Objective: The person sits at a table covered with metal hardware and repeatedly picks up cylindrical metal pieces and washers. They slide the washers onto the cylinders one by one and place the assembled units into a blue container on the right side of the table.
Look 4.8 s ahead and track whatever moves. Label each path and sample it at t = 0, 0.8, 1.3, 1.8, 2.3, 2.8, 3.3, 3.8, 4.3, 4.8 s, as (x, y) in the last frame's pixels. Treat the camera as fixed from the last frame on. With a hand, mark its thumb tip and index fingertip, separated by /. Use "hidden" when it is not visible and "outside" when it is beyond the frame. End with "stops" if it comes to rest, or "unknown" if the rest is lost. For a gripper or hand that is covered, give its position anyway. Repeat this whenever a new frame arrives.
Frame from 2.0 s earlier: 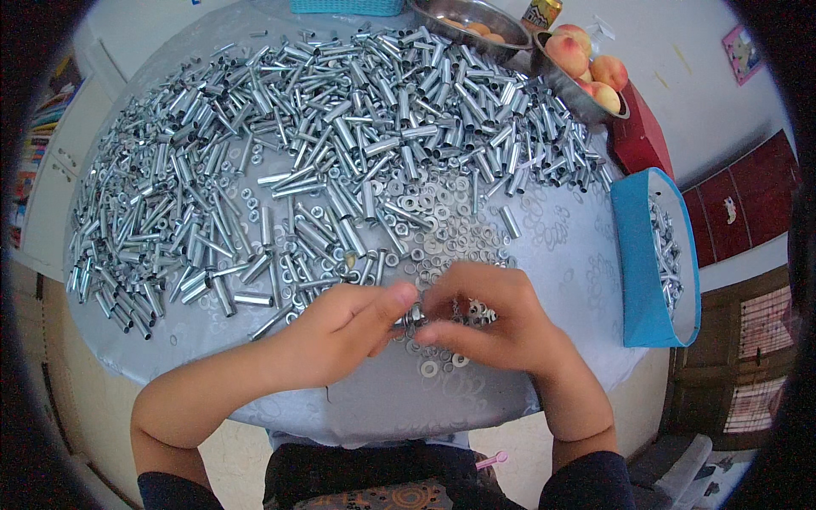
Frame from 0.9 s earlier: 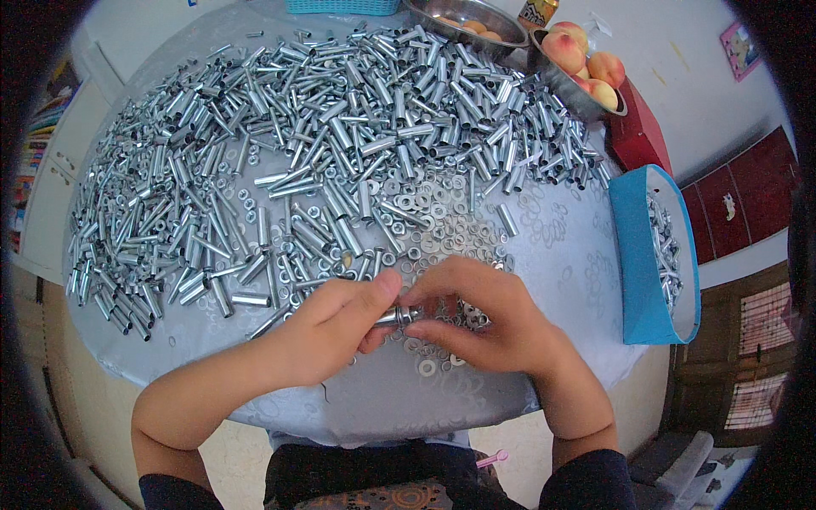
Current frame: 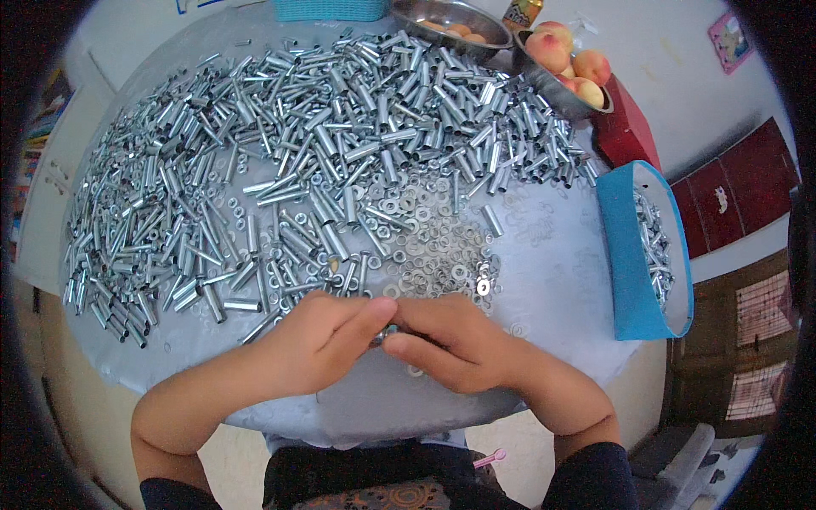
silver threaded bolt: hidden hidden hidden hidden (355, 269) (355, 269) (373, 276) (440, 263) (445, 277) (433, 277)
silver metal sleeve: hidden hidden hidden hidden hidden hidden (329, 263) (373, 263) (388, 281) (400, 300)
left hand: (387, 307)/(372, 344) (379, 304)/(380, 327) (313, 239)/(327, 213) (356, 291)/(344, 248) (343, 282)/(339, 258) (348, 278)/(339, 261) (317, 270)/(335, 251) (374, 298)/(377, 262) (376, 295)/(363, 263) (387, 312)/(387, 270)
right hand: (391, 351)/(393, 337) (638, 187)/(614, 197) (422, 264)/(419, 221) (413, 279)/(406, 243) (416, 277)/(419, 261) (397, 296)/(379, 262) (401, 286)/(398, 267) (445, 263)/(460, 240) (457, 279)/(476, 255) (449, 272)/(458, 243)

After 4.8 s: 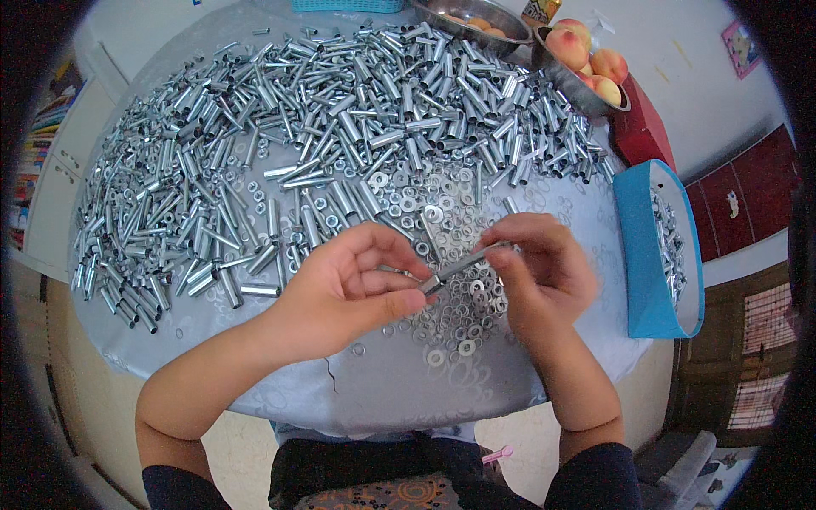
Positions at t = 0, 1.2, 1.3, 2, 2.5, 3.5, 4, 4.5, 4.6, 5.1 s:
silver threaded bolt: (463, 264) (444, 270) (441, 270) (410, 266) (436, 303) (420, 246) (418, 245) (417, 235) stops
silver metal sleeve: (427, 287) (426, 294) (423, 290) (410, 267) (431, 298) (413, 245) (412, 244) (411, 234) stops
left hand: (414, 299)/(414, 256) (420, 315)/(422, 234) (420, 314)/(420, 235) (413, 293)/(423, 249) (415, 287)/(419, 262) (385, 242)/(386, 239) (383, 240)/(386, 236) stops
right hand: (478, 260)/(488, 231) (465, 255)/(451, 237) (466, 253)/(452, 234) (479, 244)/(477, 211) (474, 243)/(467, 220) (474, 250)/(474, 229) (458, 245)/(452, 211) (448, 231)/(444, 208) (455, 231)/(453, 212) (460, 241)/(460, 224)

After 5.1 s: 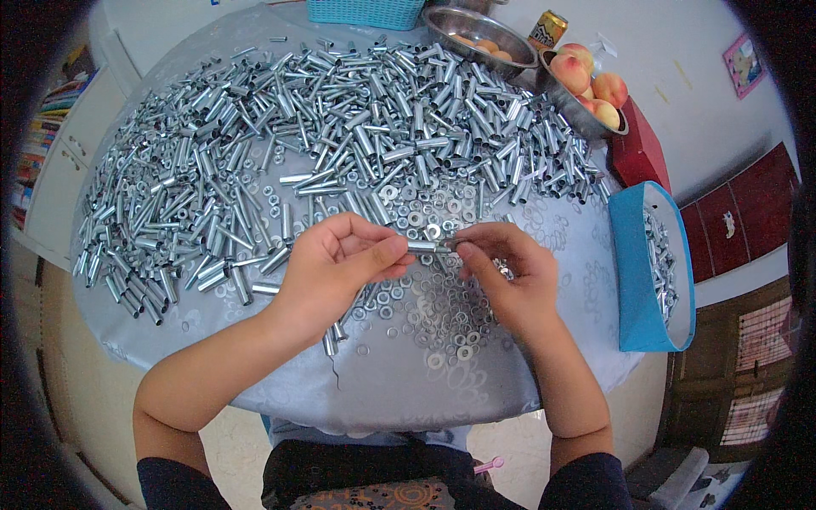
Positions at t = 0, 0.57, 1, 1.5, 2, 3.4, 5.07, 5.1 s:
silver threaded bolt: (423, 247) (421, 242) (429, 253) (432, 259) (428, 259) (383, 263) (425, 275) (423, 275)
silver metal sleeve: (417, 246) (414, 243) (419, 253) (424, 257) (423, 259) (379, 264) (420, 276) (418, 276)
flat metal washer: (455, 245) (448, 245) (460, 251) (464, 252) (445, 261) (394, 258) (431, 274) (431, 274)
left hand: (393, 243)/(394, 239) (387, 241)/(389, 236) (390, 241)/(399, 252) (396, 247)/(403, 257) (396, 249)/(403, 254) (386, 221)/(359, 284) (407, 262)/(413, 299) (407, 262)/(410, 301)
right hand: (463, 252)/(463, 237) (459, 273)/(454, 254) (461, 303)/(461, 288) (471, 260)/(475, 243) (454, 278)/(457, 258) (461, 261)/(456, 241) (442, 299)/(442, 280) (442, 302)/(442, 284)

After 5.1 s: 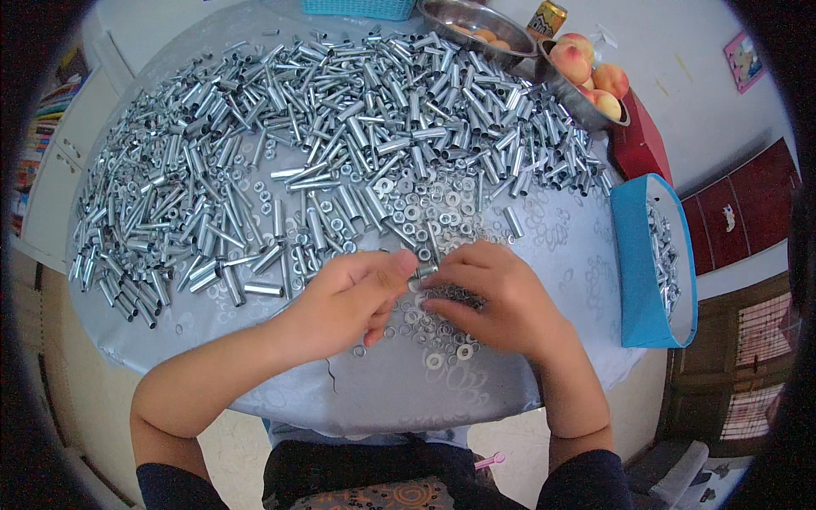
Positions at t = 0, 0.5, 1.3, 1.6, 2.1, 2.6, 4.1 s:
left hand: (404, 259)/(407, 300) (411, 253)/(390, 302) (405, 249)/(386, 299) (407, 261)/(398, 305) (404, 261)/(402, 301) (411, 273)/(422, 298) (410, 259)/(391, 310)
right hand: (441, 300)/(441, 281) (444, 301)/(437, 279) (449, 284)/(443, 272) (447, 282)/(443, 259) (445, 286)/(440, 263) (442, 299)/(441, 279) (442, 270)/(436, 248)

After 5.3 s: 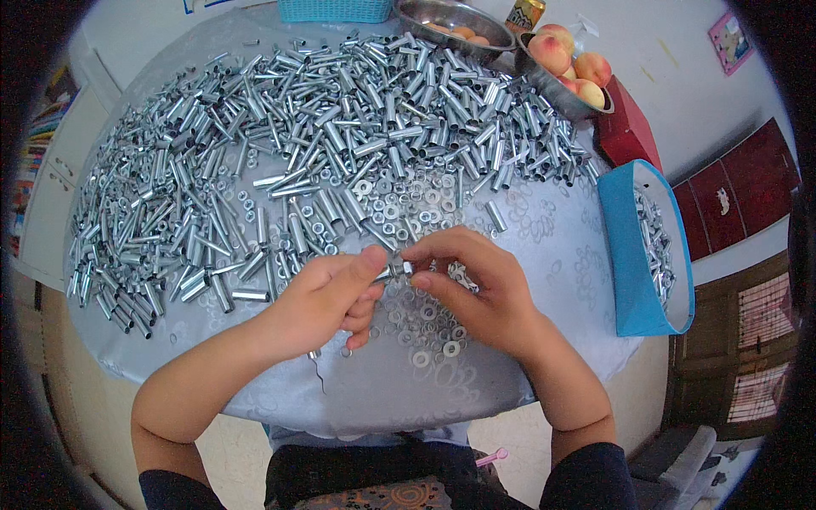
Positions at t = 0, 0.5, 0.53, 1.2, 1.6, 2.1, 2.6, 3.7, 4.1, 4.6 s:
silver threaded bolt: (388, 273) (394, 279) (396, 285) (402, 292) (401, 286) (402, 298) (403, 296) (400, 309) (399, 313) (393, 295)
silver metal sleeve: (383, 274) (389, 280) (392, 286) (398, 293) (397, 288) (398, 299) (399, 297) (399, 309) (399, 313) (398, 294)
flat metal washer: (393, 272) (398, 278) (400, 283) (407, 290) (405, 285) (407, 297) (408, 294) hidden hidden (365, 294)
small spring washer: (396, 270) (402, 276) (402, 282) (410, 289) (407, 285) hidden hidden hidden hidden (361, 293)
silver hex nut: (408, 268) (411, 275) (410, 276) (415, 288) (414, 285) (412, 295) (414, 293) hidden hidden (356, 292)
left hand: (375, 249)/(364, 305) (384, 265)/(373, 313) (386, 266)/(374, 314) (394, 272)/(373, 322) (392, 269)/(371, 318) (395, 274)/(370, 326) (396, 276)/(374, 327) (402, 287)/(383, 335) (396, 294)/(376, 338) (396, 353)/(365, 285)
right hand: (417, 283)/(412, 253) (419, 300)/(417, 260) (419, 302)/(417, 260) (420, 319)/(415, 284) (422, 308)/(423, 273) (419, 312)/(420, 275) (415, 309)/(413, 275) (412, 320)/(423, 309) (407, 305)/(419, 311) (443, 263)/(432, 312)

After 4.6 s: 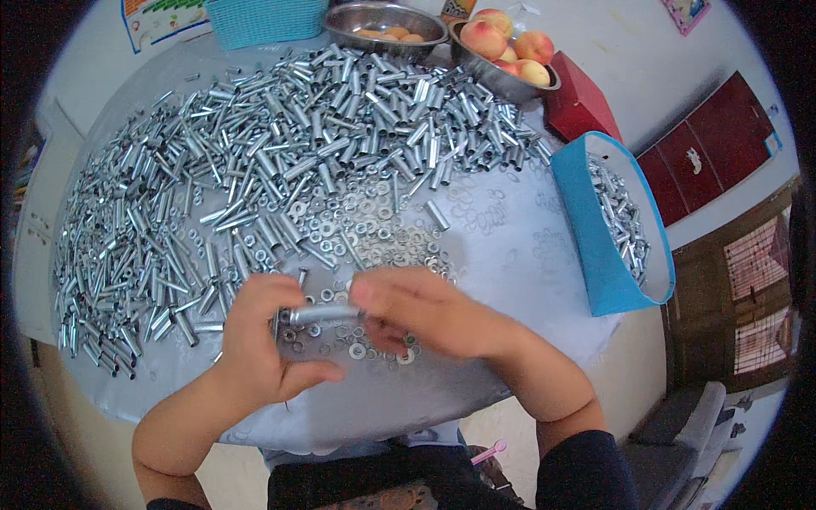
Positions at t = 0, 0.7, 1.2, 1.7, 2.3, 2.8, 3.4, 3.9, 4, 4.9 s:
silver metal sleeve: hidden hidden hidden hidden hidden hidden hidden (284, 209) (284, 218) (335, 188)
small silver fastener: hidden hidden hidden hidden hidden hidden hidden (371, 239) (363, 240) (399, 181)
left hand: (342, 368)/(299, 307) (326, 331)/(298, 268) (272, 284)/(253, 203) (284, 268)/(263, 194) (280, 240)/(269, 210) (242, 230)/(259, 202) (260, 226)/(270, 207) (283, 221)/(299, 208) (290, 228)/(301, 216) (334, 191)/(338, 177)
right hand: (363, 277)/(367, 325) (522, 152)/(519, 175) (365, 283)/(376, 201) (357, 305)/(360, 213) (370, 280)/(360, 258) (382, 258)/(356, 251) (368, 248)/(360, 237) (380, 247)/(376, 236) (373, 249)/(371, 237) (405, 193)/(410, 173)

